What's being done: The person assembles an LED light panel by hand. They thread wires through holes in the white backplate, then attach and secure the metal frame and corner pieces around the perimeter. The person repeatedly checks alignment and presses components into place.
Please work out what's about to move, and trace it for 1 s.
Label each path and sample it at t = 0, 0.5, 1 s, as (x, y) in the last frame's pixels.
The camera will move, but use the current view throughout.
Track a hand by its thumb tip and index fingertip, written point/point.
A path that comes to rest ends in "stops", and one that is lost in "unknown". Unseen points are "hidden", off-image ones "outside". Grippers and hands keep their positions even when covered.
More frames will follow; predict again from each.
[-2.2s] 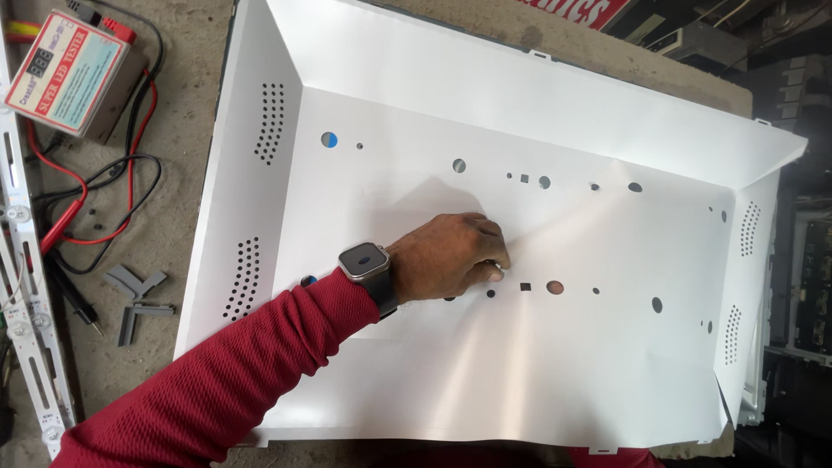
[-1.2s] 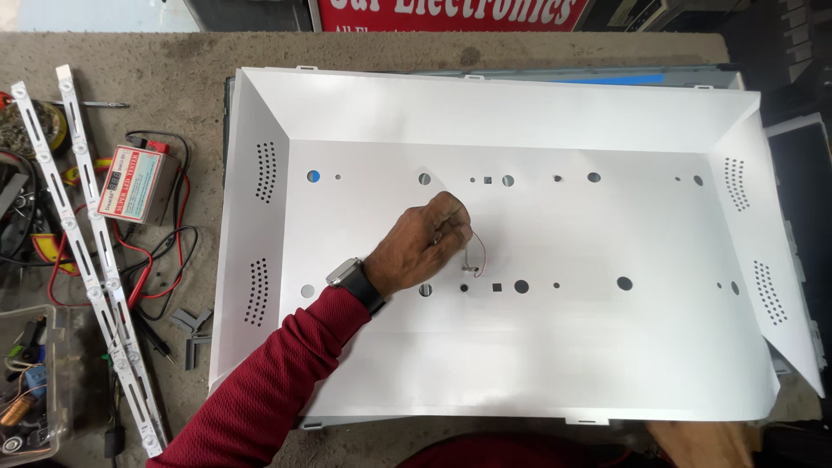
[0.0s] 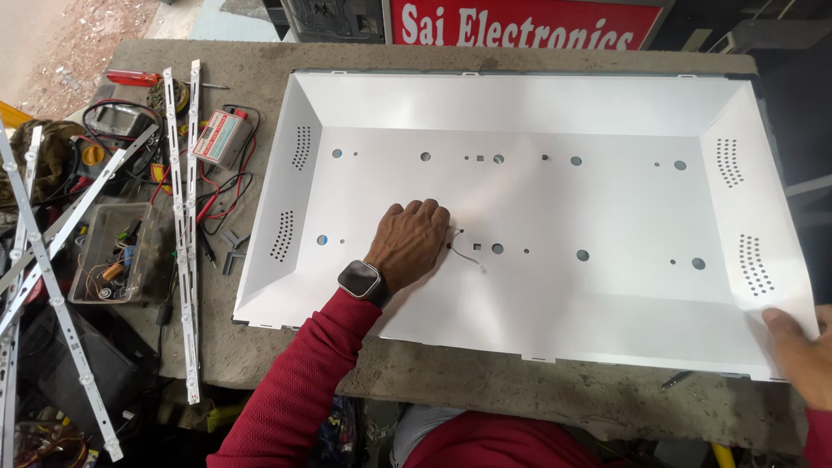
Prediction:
white perforated reflector sheet: (501, 208) (510, 206) (518, 190)
thin red and black wire with white connectors: (465, 256) (476, 266) (481, 247)
left hand: (451, 231)/(433, 232) (465, 242)/(456, 235) (466, 213)/(469, 216)
right hand: (767, 294)/(800, 309) (477, 251)/(480, 204) (487, 236)/(480, 188)

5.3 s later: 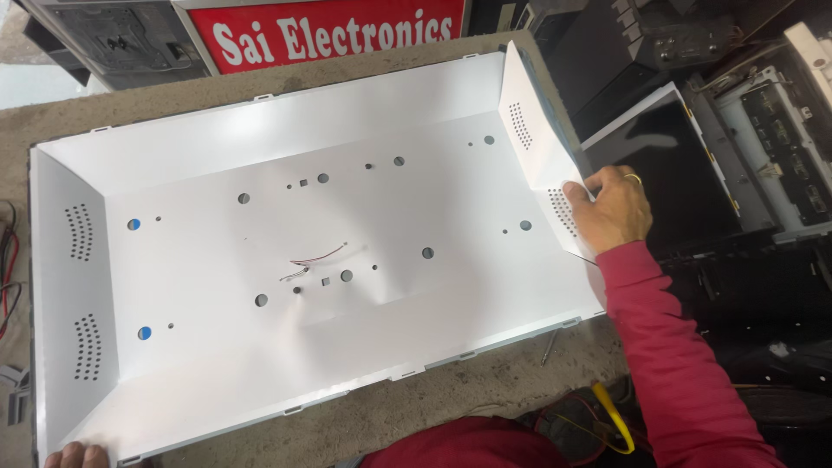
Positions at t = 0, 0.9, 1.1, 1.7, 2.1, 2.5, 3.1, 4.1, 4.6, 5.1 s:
white perforated reflector sheet: (331, 231) (346, 219) (344, 209) stops
grey metal back chassis with black corners: (331, 234) (331, 234) (331, 234) (331, 234) (331, 234) (331, 234) (331, 234) (331, 234) (331, 234) (307, 218)
left hand: (149, 450)/(101, 416) (312, 389)/(302, 349) (313, 395)/(295, 348) (250, 420)/(237, 379) (248, 409)/(245, 370) (229, 421)/(221, 379) (220, 411)/(219, 372) (225, 406)/(222, 370) (222, 460)/(214, 434) (146, 437)/(179, 394)
right hand: (569, 189)/(591, 190) (409, 308)/(395, 253) (358, 327)/(347, 292) (273, 311)/(262, 302) (261, 296)/(264, 292) (242, 295)/(245, 291) (240, 291)/(237, 284) (238, 286)/(253, 282) (238, 290)/(252, 288) (234, 295)/(236, 288)

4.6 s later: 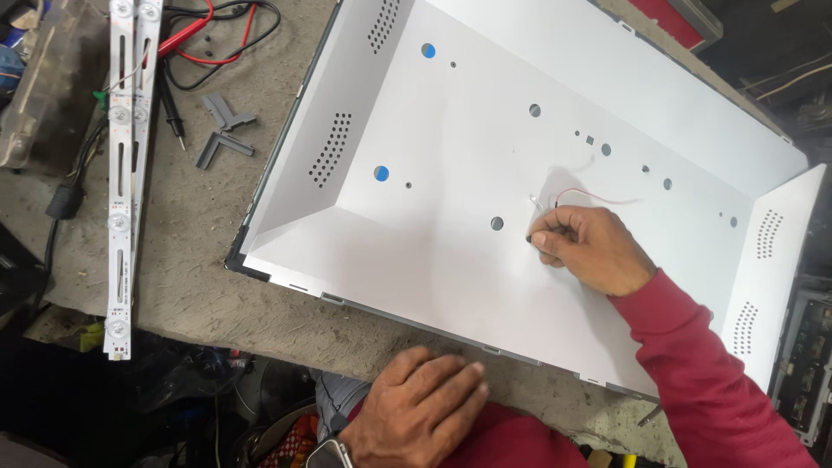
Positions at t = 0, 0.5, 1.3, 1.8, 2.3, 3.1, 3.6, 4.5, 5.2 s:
grey metal back chassis with black corners: (585, 200) (586, 200) (582, 206) (585, 202) (591, 197) (588, 200) (588, 200) (588, 200) (540, 182)
left hand: (476, 397)/(482, 370) (415, 329)/(463, 309) (440, 298)/(493, 273) (441, 285)/(494, 267) (432, 283)/(499, 264) (567, 385)/(547, 255) (517, 366)/(515, 249) (504, 383)/(488, 364) (318, 270)/(315, 247)
right hand: (535, 239)/(533, 240) (542, 247)/(541, 239) (560, 254)/(556, 245) (559, 241)/(559, 231) (554, 236)/(549, 220) (567, 251)/(569, 243) (570, 259)/(574, 255) (555, 275)/(559, 262) (559, 283)/(567, 268)

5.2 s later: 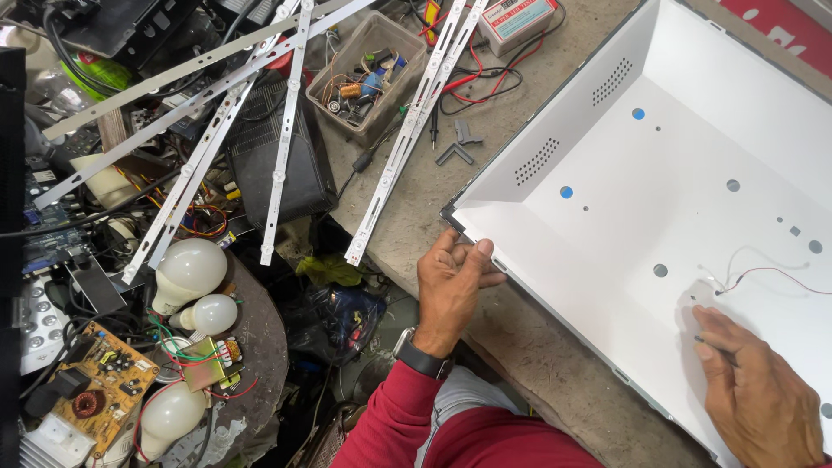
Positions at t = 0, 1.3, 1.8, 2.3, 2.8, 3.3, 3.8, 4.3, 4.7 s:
white perforated reflector sheet: (709, 247) (755, 261) (747, 258) (729, 252) (725, 244) (716, 241) (694, 242) (690, 235) (688, 228)
grey metal back chassis with black corners: (709, 250) (762, 276) (758, 274) (747, 266) (745, 260) (737, 257) (719, 253) (714, 247) (711, 239)
left hand: (486, 240)/(484, 230) (471, 242)/(473, 238) (470, 242)/(471, 238) (466, 243)/(471, 240) (465, 240)/(469, 236) (461, 240)/(463, 239) (456, 242)/(458, 248) (457, 239)/(458, 243) (460, 237)/(459, 240)
right hand: (706, 351)/(719, 338) (706, 304)/(704, 290) (716, 303)/(693, 289) (699, 292)/(702, 287) (686, 284)/(704, 289) (686, 287)/(704, 293) (688, 291)/(686, 280) (676, 286)/(677, 277) (680, 282)/(677, 271)

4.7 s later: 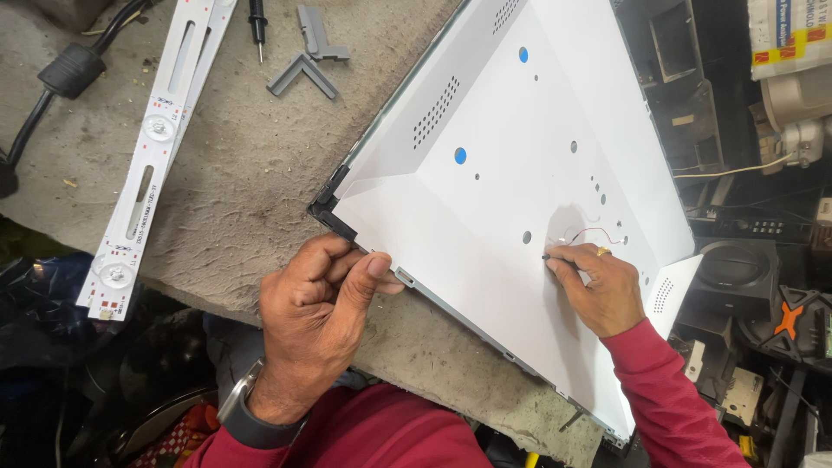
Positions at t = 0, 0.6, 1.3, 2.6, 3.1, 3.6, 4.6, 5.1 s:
white perforated reflector sheet: (581, 224) (585, 222) (590, 221) (580, 208) (576, 206) (573, 206) (566, 198) (574, 199)
grey metal back chassis with black corners: (581, 226) (585, 224) (590, 223) (580, 211) (576, 208) (573, 208) (566, 200) (574, 201)
left hand: (381, 261)/(373, 261) (383, 262)/(376, 259) (385, 262)/(377, 258) (388, 256)/(379, 252) (388, 254)/(380, 255) (388, 254)/(379, 253) (387, 252)/(377, 251) (389, 251)/(378, 245)

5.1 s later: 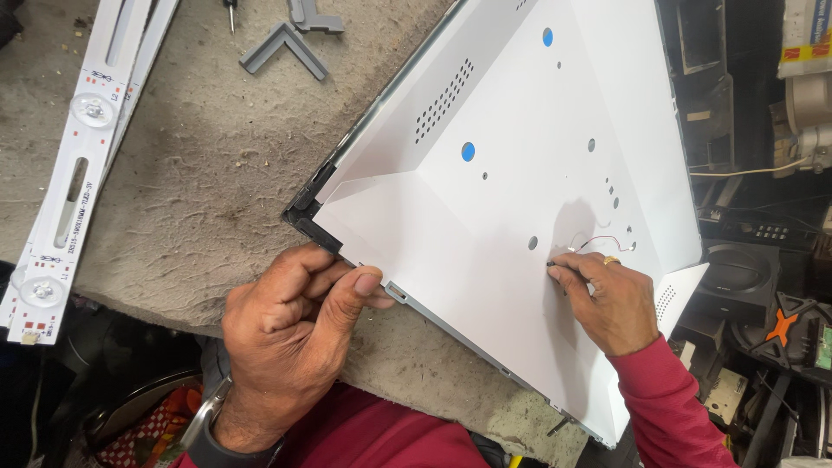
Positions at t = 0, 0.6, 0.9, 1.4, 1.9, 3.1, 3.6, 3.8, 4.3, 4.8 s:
white perforated reflector sheet: (589, 227) (580, 223) (574, 219) (570, 212) (574, 211) (579, 183) (611, 234) (596, 242) (587, 196) (601, 185)
grey metal back chassis with black corners: (589, 230) (580, 226) (575, 222) (570, 215) (574, 214) (580, 185) (611, 237) (596, 245) (587, 198) (601, 188)
left hand: (367, 275)/(355, 264) (366, 274)/(355, 266) (367, 274)/(355, 267) (369, 273)/(357, 266) (368, 273)/(356, 266) (366, 257)/(351, 251) (362, 275)/(351, 263) (356, 278)/(348, 273) (359, 265)/(346, 259) (353, 263)/(341, 264)
right hand: (556, 271)/(557, 264) (556, 266)/(551, 262) (557, 263)/(555, 267) (557, 262)/(551, 264) (557, 262)/(553, 266) (557, 256)/(556, 270) (554, 261)/(550, 275) (568, 257)/(562, 277) (546, 253)/(564, 275) (543, 253)/(558, 277)

